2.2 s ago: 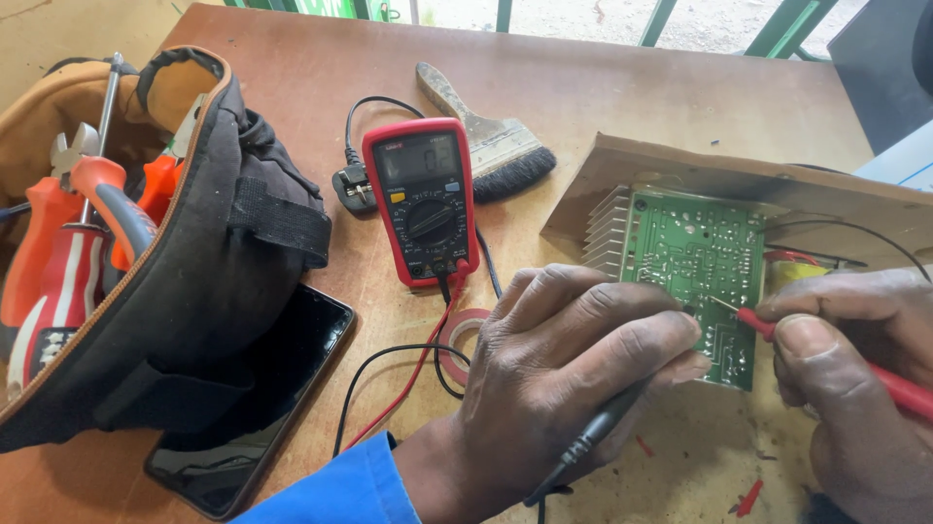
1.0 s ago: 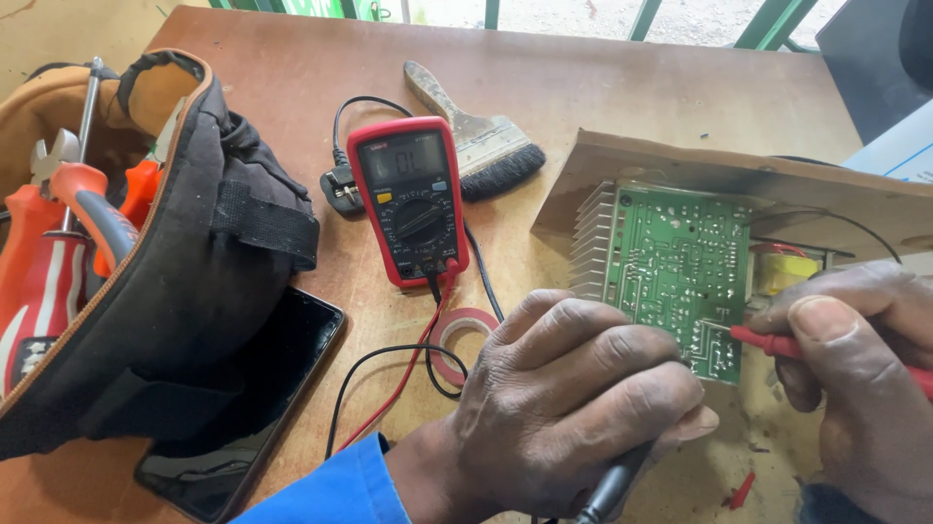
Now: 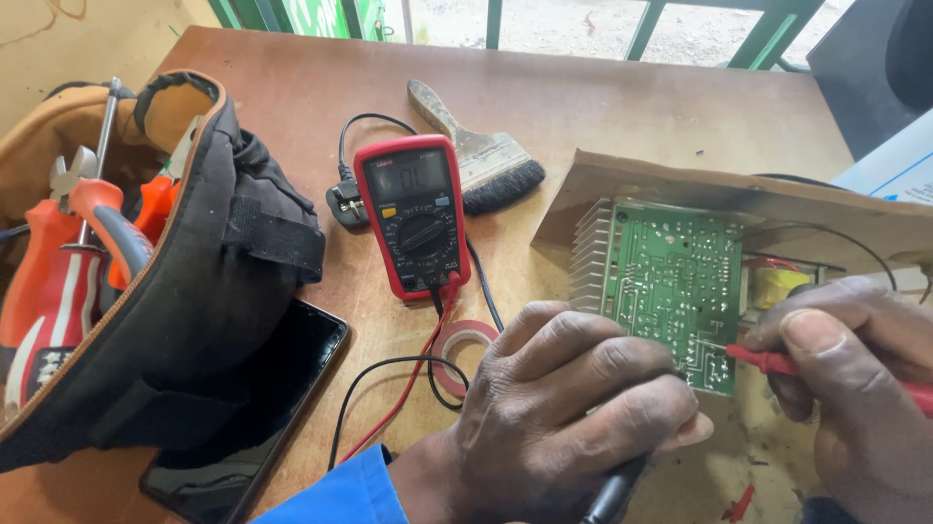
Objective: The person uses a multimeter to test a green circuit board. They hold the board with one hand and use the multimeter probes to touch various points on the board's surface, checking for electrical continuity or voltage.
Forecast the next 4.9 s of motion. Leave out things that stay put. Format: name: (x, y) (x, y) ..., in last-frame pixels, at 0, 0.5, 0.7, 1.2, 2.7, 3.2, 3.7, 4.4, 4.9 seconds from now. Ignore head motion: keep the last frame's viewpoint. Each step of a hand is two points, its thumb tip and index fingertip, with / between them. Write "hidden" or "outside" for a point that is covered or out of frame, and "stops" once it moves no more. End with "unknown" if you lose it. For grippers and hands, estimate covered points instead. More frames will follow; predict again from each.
red multimeter probe: (843, 380) (852, 391) (850, 392) (827, 400) (865, 391) (870, 396) (859, 392) (862, 379) (847, 376)
black multimeter probe: (622, 479) (621, 478) (616, 483) (626, 482) (658, 511) outside outside (675, 517) (671, 514)
left hand: (711, 410)/(678, 406) (711, 412)/(677, 407) (710, 414)/(677, 409) (719, 419)/(683, 414) (738, 455)/(700, 429) (738, 474)/(703, 432) (733, 458)/(708, 433) (740, 463)/(700, 441) (738, 457)/(703, 429)
right hand: (802, 319)/(761, 347) (804, 328)/(756, 351) (797, 327)/(746, 355) (759, 338)/(732, 392) (771, 333)/(730, 369) (770, 334)/(727, 367) (761, 335)/(725, 365) (772, 312)/(747, 310) (751, 320)/(751, 340)

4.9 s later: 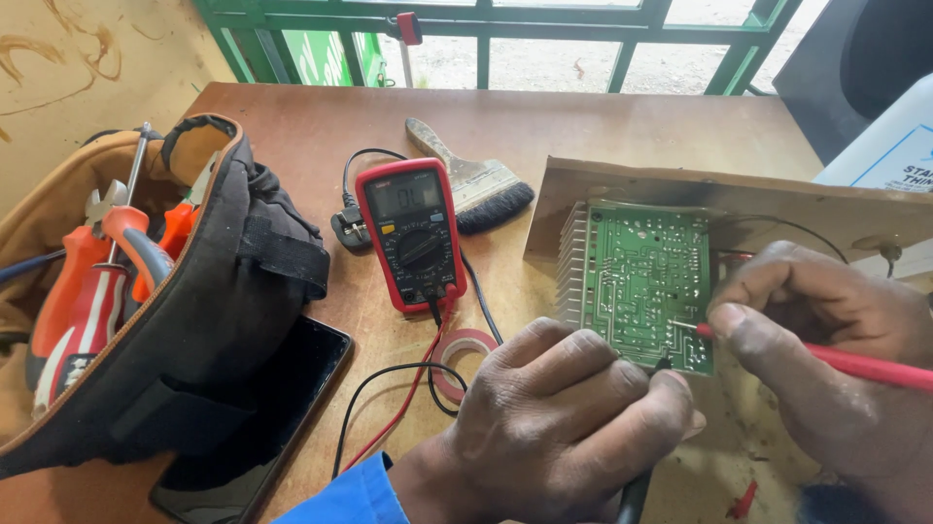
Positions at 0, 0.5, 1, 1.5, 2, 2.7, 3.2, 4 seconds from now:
red multimeter probe: (816, 355) (816, 362) (817, 354) (815, 362) (818, 359) (797, 344) (794, 349) (793, 352)
black multimeter probe: (640, 475) (637, 477) (637, 478) (639, 477) (629, 475) (599, 438) stops
left hand: (693, 410)/(669, 397) (677, 410)/(665, 403) (655, 423)/(671, 404) (667, 410)/(670, 405) (668, 409)/(663, 397) (638, 378)/(630, 363) (629, 383)/(630, 368) (645, 379)/(633, 365)
right hand: (723, 309)/(726, 329) (723, 316)/(726, 342) (719, 316)/(720, 345) (724, 317)/(720, 346) (724, 304)/(714, 338) (709, 312)/(704, 304) (706, 315)/(705, 314) (704, 319)/(699, 318)

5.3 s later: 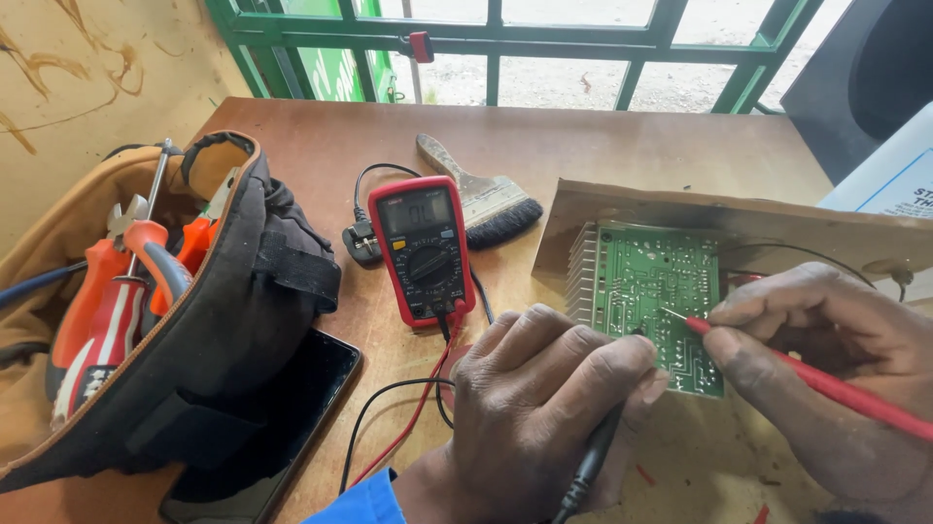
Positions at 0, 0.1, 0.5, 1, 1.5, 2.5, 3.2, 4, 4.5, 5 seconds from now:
red multimeter probe: (808, 374) (805, 376) (801, 378) (800, 382) (800, 381) (806, 373) (792, 383) (786, 304) (749, 318) (748, 310)
black multimeter probe: (606, 426) (607, 426) (604, 415) (601, 419) (602, 424) (597, 417) (592, 420) (577, 358) (571, 354) (569, 341)
left hand: (653, 365)/(644, 364) (654, 362)/(644, 365) (652, 354)/(644, 354) (662, 368)/(646, 354) (656, 368)/(643, 358) (653, 364)/(642, 354) (648, 363)/(640, 354) (615, 320)/(615, 284) (609, 313)/(608, 287) (605, 308)/(603, 269)
right hand: (714, 334)/(720, 322) (710, 334)/(716, 319) (708, 334)/(713, 318) (706, 337)/(712, 321) (707, 337)/(714, 323) (716, 335)/(722, 322) (701, 346)/(702, 327) (727, 294)/(725, 260) (705, 313)/(693, 272) (705, 303)/(691, 263)

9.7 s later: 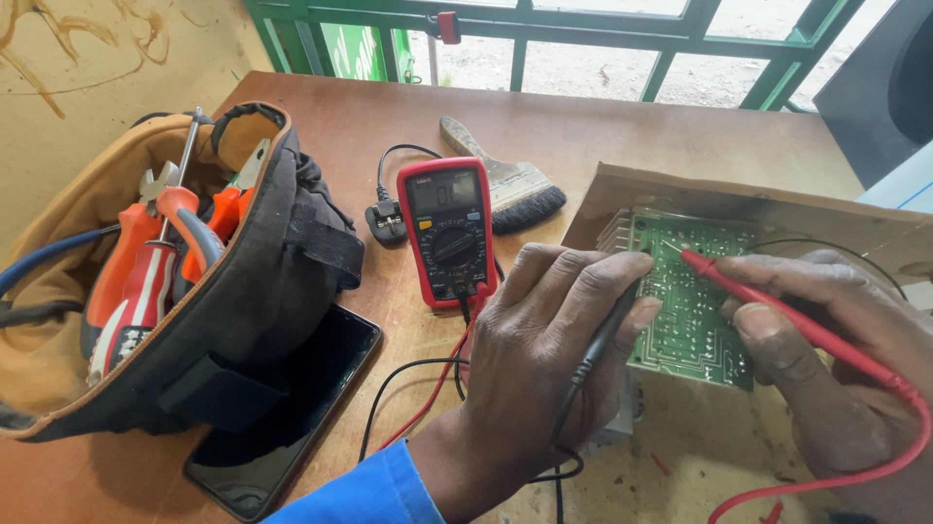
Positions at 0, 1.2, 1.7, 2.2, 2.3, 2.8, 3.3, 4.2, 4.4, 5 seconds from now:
red multimeter probe: (789, 316) (838, 322) (841, 340) (836, 345) (838, 346) (828, 341) (788, 336) (789, 340) (796, 343) (846, 352)
black multimeter probe: (608, 327) (619, 433) (627, 430) (619, 424) (619, 421) (598, 401) (598, 374) (602, 385) (594, 387) (595, 375)
left hand: (645, 301)/(648, 271) (694, 392)/(667, 380) (695, 408)/(665, 391) (692, 396)/(662, 385) (692, 397)/(663, 387) (668, 379)/(646, 374) (653, 357)/(634, 356) (654, 363)/(634, 361) (653, 364)/(633, 363) (653, 362)/(639, 346)
right hand: (747, 308)/(726, 270) (842, 303)/(786, 303) (800, 322)/(744, 327) (795, 328)/(740, 332) (795, 328)/(739, 333) (792, 322)/(737, 322) (786, 324)/(733, 316) (783, 324)/(729, 319) (779, 329)/(724, 318) (801, 332)/(744, 343)

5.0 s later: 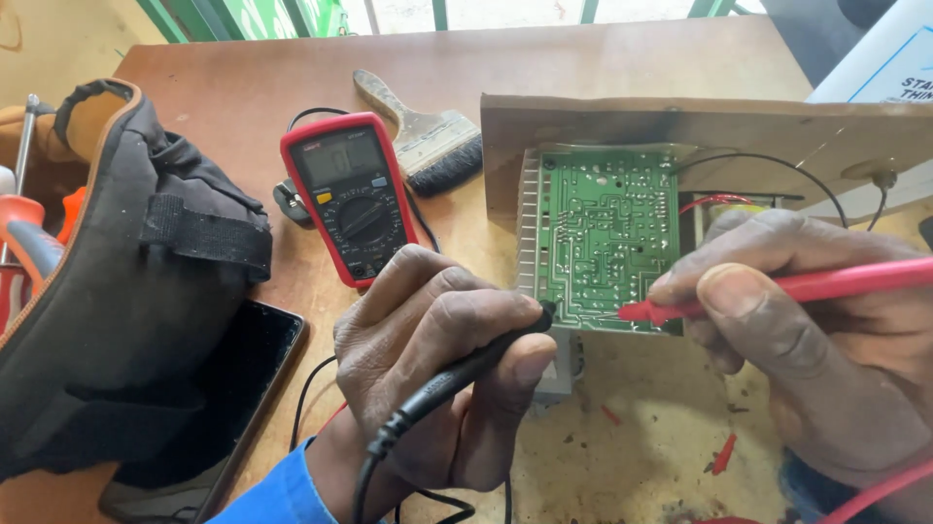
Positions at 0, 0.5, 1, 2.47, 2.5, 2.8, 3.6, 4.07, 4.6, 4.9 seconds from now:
red multimeter probe: (773, 290) (757, 289) (748, 306) (768, 279) (768, 279) (765, 309) stops
black multimeter probe: (474, 365) (473, 364) (472, 367) (510, 359) (509, 360) (509, 356) (502, 357) stops
left hand: (532, 343)/(530, 320) (537, 336)/(532, 319) (535, 342)/(533, 323) (577, 319)/(565, 284) (577, 320)/(565, 285) (563, 322)/(563, 290) (555, 329)/(554, 301) (548, 322)/(549, 300) stops
right hand: (720, 274)/(668, 291) (710, 273)/(660, 286) (690, 298)/(643, 308) (693, 245)/(683, 238) (693, 245)/(683, 238) (664, 266)/(669, 258) (659, 271)/(667, 266) stops

